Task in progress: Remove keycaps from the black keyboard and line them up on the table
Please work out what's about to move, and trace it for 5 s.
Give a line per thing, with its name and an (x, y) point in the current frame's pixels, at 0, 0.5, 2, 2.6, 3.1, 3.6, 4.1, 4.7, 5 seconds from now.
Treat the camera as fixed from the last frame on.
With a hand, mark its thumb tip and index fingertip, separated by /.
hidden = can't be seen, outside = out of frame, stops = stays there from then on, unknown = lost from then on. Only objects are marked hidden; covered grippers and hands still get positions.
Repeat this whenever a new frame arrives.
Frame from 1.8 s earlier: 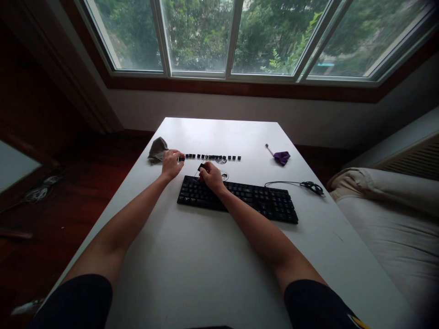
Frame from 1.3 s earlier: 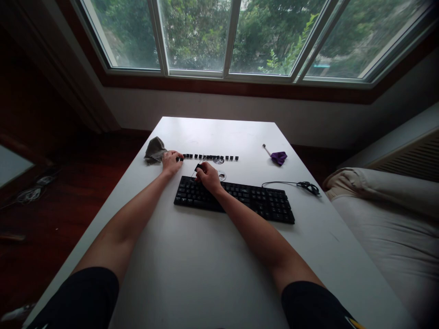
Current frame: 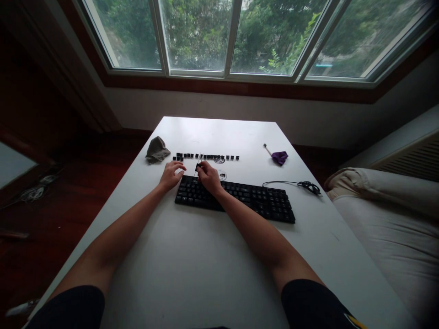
black keycap: hidden hidden (197, 175) (196, 175) (196, 176) (186, 165) (185, 158) stops
left hand: (183, 171)/(186, 170) (192, 179)/(194, 178) (195, 180)/(198, 168) (194, 180)/(199, 174) (194, 180)/(200, 176) (186, 169)/(188, 165) (184, 160)/(186, 158) (185, 161)/(187, 158) (190, 166)/(193, 165)

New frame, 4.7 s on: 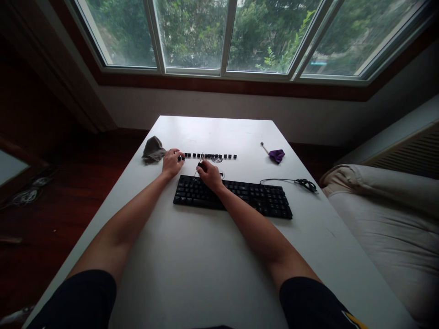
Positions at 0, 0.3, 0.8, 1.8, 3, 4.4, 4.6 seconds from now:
left hand: (182, 160)/(185, 157) (188, 165)/(190, 165) (193, 175)/(195, 174) (197, 182)/(199, 181) (197, 179)/(201, 169) (198, 182)/(201, 178) (198, 181)/(202, 179)

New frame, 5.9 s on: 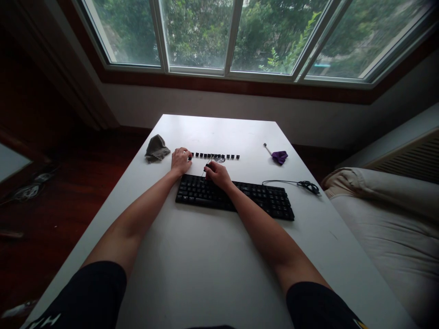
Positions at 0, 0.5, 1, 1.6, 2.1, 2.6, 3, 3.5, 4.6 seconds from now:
black keyboard: (235, 197) (235, 197) (235, 197) (235, 197) (235, 197) (235, 197) (225, 201) stops
left hand: (190, 161)/(193, 158) (191, 160)/(194, 157) (191, 160)/(193, 157) (190, 159)/(192, 157) (188, 159)/(191, 157) (189, 175)/(191, 175) (187, 180)/(189, 179) (187, 181)/(189, 180) (197, 188)/(198, 184)
right hand: (205, 168)/(207, 171) (206, 168)/(207, 171) (206, 168)/(207, 171) (206, 168)/(208, 171) (206, 168)/(208, 171) (204, 169)/(205, 172) (196, 169)/(198, 173) (207, 173)/(205, 174) (205, 177)/(203, 177)

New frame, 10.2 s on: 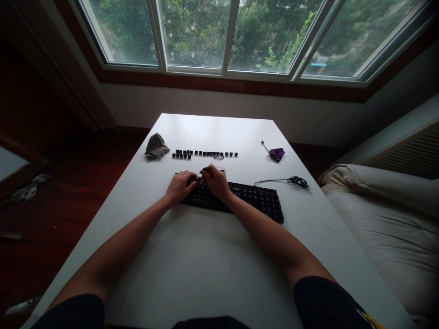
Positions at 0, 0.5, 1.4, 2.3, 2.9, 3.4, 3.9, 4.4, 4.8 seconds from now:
black keycap: hidden (200, 181) (200, 181) (192, 158) stops
left hand: (196, 182)/(197, 178) (197, 184)/(199, 180) (197, 184)/(201, 180) (193, 161)/(195, 159) (194, 158)/(196, 156) (196, 157)/(197, 154) (199, 176)/(202, 175) (198, 180)/(201, 180) (199, 181)/(202, 181)

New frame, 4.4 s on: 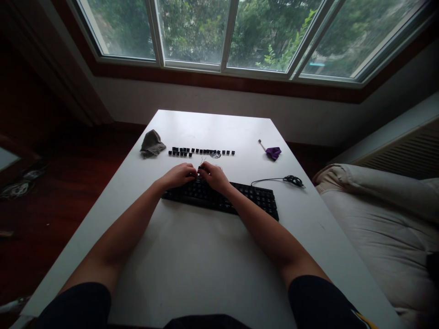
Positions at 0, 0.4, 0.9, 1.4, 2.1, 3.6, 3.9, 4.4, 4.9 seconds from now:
wire keycap puller: (200, 169) (200, 169) (207, 161) (203, 167) (198, 173) (210, 163) stops
black keycap: hidden hidden hidden hidden hidden (204, 175) (204, 175) (204, 173) (196, 160)
left hand: (194, 178)/(197, 178) (194, 179)/(198, 179) (196, 175)/(197, 176) (192, 174)/(193, 175) (193, 175)/(194, 176) (202, 176)/(203, 170) (202, 177)/(205, 169) (202, 179)/(206, 176) (197, 164)/(198, 160)
right hand: (199, 171)/(199, 172) (198, 172)/(199, 172) (201, 164)/(203, 165) (202, 169)/(202, 169) (197, 176)/(197, 176) (208, 163)/(208, 166) (208, 162)/(210, 166) (207, 165)/(209, 169) (206, 166)/(208, 169)

